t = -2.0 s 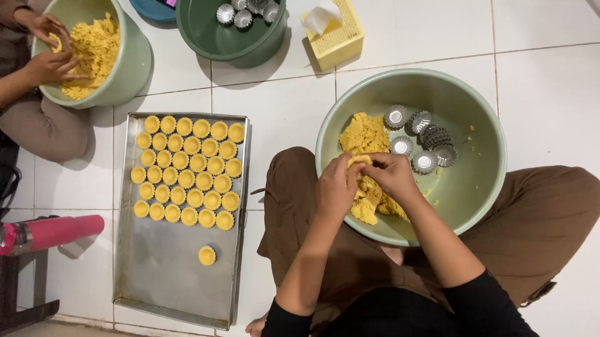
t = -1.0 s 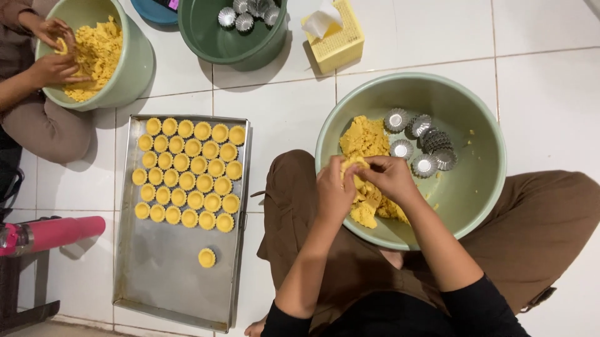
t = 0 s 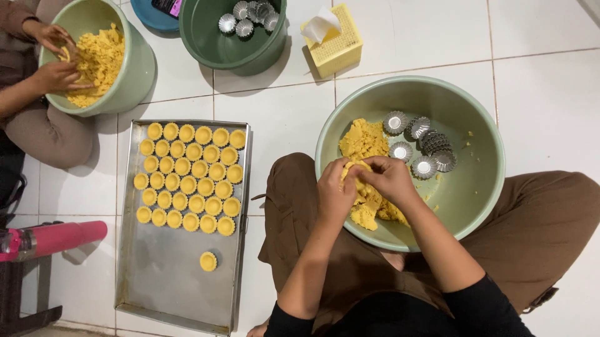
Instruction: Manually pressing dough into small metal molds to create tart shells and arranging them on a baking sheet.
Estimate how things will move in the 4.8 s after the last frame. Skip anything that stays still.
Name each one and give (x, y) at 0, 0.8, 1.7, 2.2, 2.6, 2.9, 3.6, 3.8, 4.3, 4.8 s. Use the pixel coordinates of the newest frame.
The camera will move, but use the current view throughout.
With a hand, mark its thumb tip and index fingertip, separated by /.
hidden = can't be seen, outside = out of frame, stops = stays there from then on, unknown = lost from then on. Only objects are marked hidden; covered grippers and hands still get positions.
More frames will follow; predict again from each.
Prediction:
left hand: (356, 166)/(351, 162) (355, 166)/(351, 169) (346, 166)/(343, 166) (347, 166)/(345, 169) (350, 167)/(349, 167) (342, 175)/(341, 175) (352, 173)/(355, 163) (349, 173)/(354, 167) (344, 184)/(349, 168) (359, 175)/(359, 166)
right hand: (358, 174)/(359, 168) (360, 174)/(359, 166) (354, 182)/(364, 151) (354, 173)/(362, 152) (355, 176)/(361, 152) (333, 199)/(324, 173) (341, 192)/(326, 169) (356, 169)/(354, 145) (344, 199)/(332, 177) (349, 195)/(338, 177)

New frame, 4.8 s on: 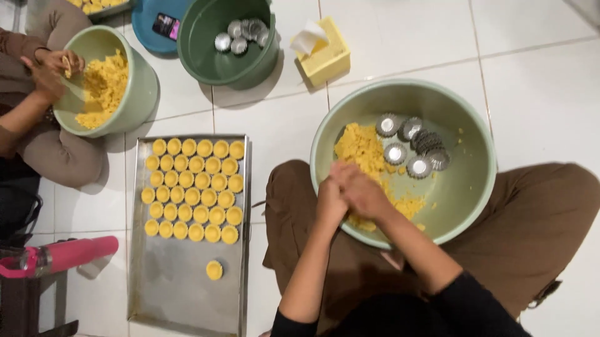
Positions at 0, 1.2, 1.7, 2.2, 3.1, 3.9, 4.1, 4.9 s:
left hand: (354, 178)/(353, 169) (348, 187)/(343, 170) (345, 180)/(346, 168) (341, 172)/(343, 167) (347, 171)/(346, 164) (355, 176)/(352, 162) stops
right hand: (346, 199)/(335, 182) (347, 183)/(343, 161) (359, 171)/(349, 158) (362, 162)/(360, 148) (359, 171)/(356, 166) (359, 166)/(361, 156) (360, 176)/(361, 170) (364, 167)/(363, 162)

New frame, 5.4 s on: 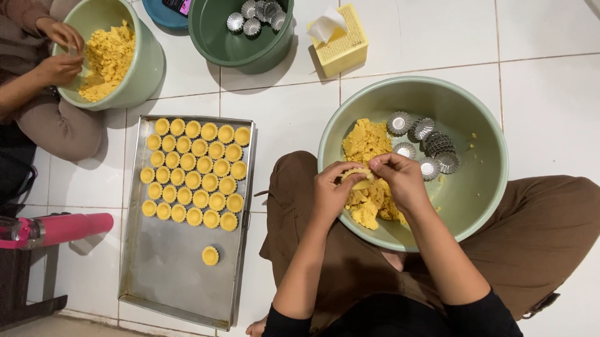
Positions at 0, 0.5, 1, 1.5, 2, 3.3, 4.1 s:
left hand: (362, 174)/(362, 165) (359, 173)/(359, 161) (360, 173)/(363, 165) (360, 169)/(359, 160) (364, 175)/(363, 167) (360, 173)/(360, 161) (327, 162)/(347, 173)
right hand: (372, 164)/(371, 163) (364, 173)/(365, 163) (367, 174)/(368, 169) (379, 158)/(378, 156) (368, 170)/(369, 169) (385, 160)/(379, 157) (368, 174)/(370, 165)

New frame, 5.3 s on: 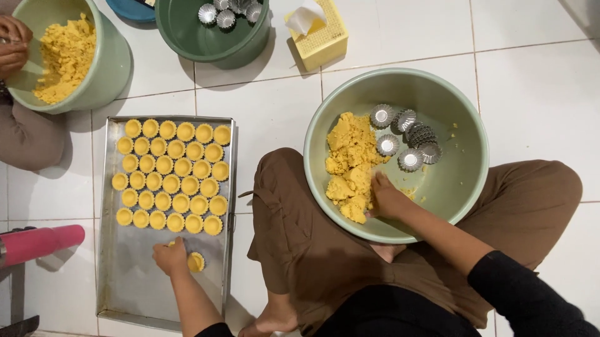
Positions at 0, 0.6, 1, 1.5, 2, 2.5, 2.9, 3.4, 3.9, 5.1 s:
fluted metal tart mold: (388, 145) (388, 145) (394, 144) (382, 144) (378, 151) (373, 152) (373, 156) (368, 156) (361, 157) (363, 161)
left hand: (180, 237)/(166, 245) (382, 140)/(381, 131) (382, 140)/(377, 133) (369, 136)/(364, 135) (363, 133)/(371, 140) (357, 140)/(363, 143) (349, 141)/(363, 144) (337, 142)/(360, 147) (327, 139)/(355, 141) (354, 163)/(353, 150)
right hand: (366, 215)/(372, 176) (379, 220)/(386, 221) (386, 225)/(389, 221) (380, 230)/(388, 235) (398, 212)/(404, 202) (412, 222)/(414, 214) (402, 214)/(416, 221) (359, 176)/(354, 149) (357, 169)/(365, 153) (359, 166)/(357, 157)

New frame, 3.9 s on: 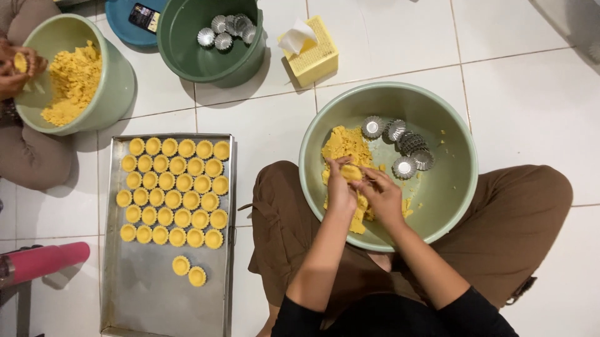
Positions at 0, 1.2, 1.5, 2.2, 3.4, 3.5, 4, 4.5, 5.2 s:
fluted metal tart mold: (351, 172) (350, 177) (346, 176) (339, 167) (357, 153) (356, 155) (353, 161) (353, 168) (352, 172)
left hand: (324, 156)/(351, 157) (348, 178)/(347, 166) (346, 176)/(343, 166) (335, 169)/(331, 159) (355, 149)/(349, 157) (359, 150)/(350, 153) (357, 161)/(345, 163) (355, 166)/(346, 166) (352, 167)/(341, 171)
right hand: (354, 184)/(361, 169) (355, 181)/(352, 172) (349, 177)/(348, 167) (343, 178)/(344, 168) (361, 158)/(356, 150) (361, 160)/(358, 154) (358, 164)/(355, 156) (356, 169)/(354, 162) (359, 174)/(362, 142)

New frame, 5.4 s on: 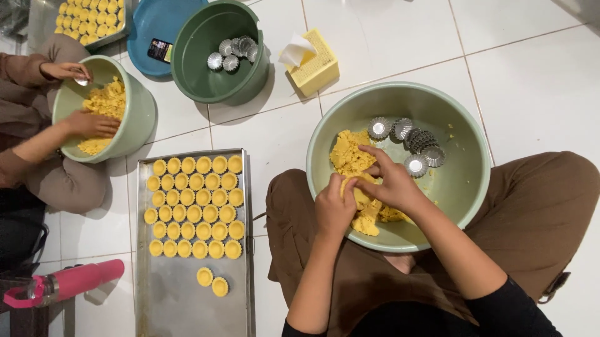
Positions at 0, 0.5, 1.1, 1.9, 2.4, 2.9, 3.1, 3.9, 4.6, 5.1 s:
fluted metal tart mold: (352, 185) (350, 185) (341, 190) (346, 190) hidden hidden hidden (357, 183) (354, 191) (354, 188)
left hand: (354, 179)/(345, 183) (346, 179)/(340, 183) (346, 190)/(345, 185) (353, 188)/(353, 180) (348, 184)/(357, 173) (363, 186)/(356, 166) (364, 190)/(369, 176) (354, 192)/(356, 170) (358, 192)/(358, 182) (356, 194)/(355, 185)
right hand: (360, 186)/(362, 148) (357, 187)/(359, 151) (345, 182)/(348, 159) (358, 196)/(352, 168) (347, 214)/(333, 188) (357, 190)/(348, 176) (356, 206)/(353, 187) (376, 180)/(375, 154) (375, 185)/(373, 159) (363, 200)/(356, 171)

